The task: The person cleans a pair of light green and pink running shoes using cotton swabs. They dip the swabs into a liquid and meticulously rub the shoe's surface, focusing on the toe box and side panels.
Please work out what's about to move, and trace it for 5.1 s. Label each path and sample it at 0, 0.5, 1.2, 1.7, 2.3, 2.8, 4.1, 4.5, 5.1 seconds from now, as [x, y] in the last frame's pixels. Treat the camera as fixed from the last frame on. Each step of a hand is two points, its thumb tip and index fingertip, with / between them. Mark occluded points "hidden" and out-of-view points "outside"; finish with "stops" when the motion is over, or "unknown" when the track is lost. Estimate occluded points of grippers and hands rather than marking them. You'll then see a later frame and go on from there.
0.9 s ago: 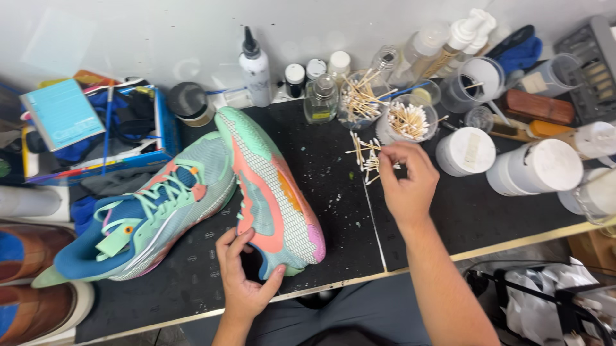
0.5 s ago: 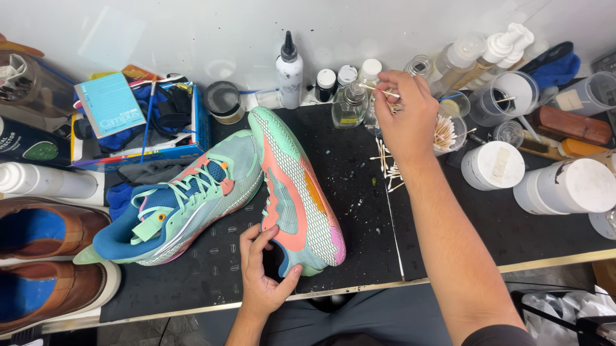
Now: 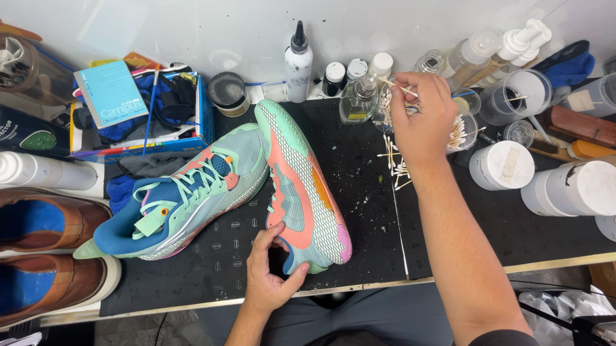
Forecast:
mint green and pink running shoe: [303, 188] [302, 189] [300, 189] [303, 188] [302, 188] [301, 188] [313, 175] [313, 171] [313, 170]
wooden cotton swab: hidden hidden hidden [389, 156] [400, 96] [383, 81] [361, 241] [355, 242] [354, 241]
left hand: [306, 264]/[280, 225] [307, 265]/[279, 225] [307, 265]/[277, 225] [308, 265]/[278, 225] [308, 264]/[280, 224] [308, 266]/[280, 224] [315, 261]/[308, 207] stops
right hand: [394, 88]/[398, 78] [397, 91]/[401, 85] [396, 169]/[392, 158] [395, 162]/[392, 156] [399, 102]/[401, 99] [379, 85]/[382, 80] [353, 244]/[362, 239] [345, 243]/[355, 237] [343, 241]/[356, 237]

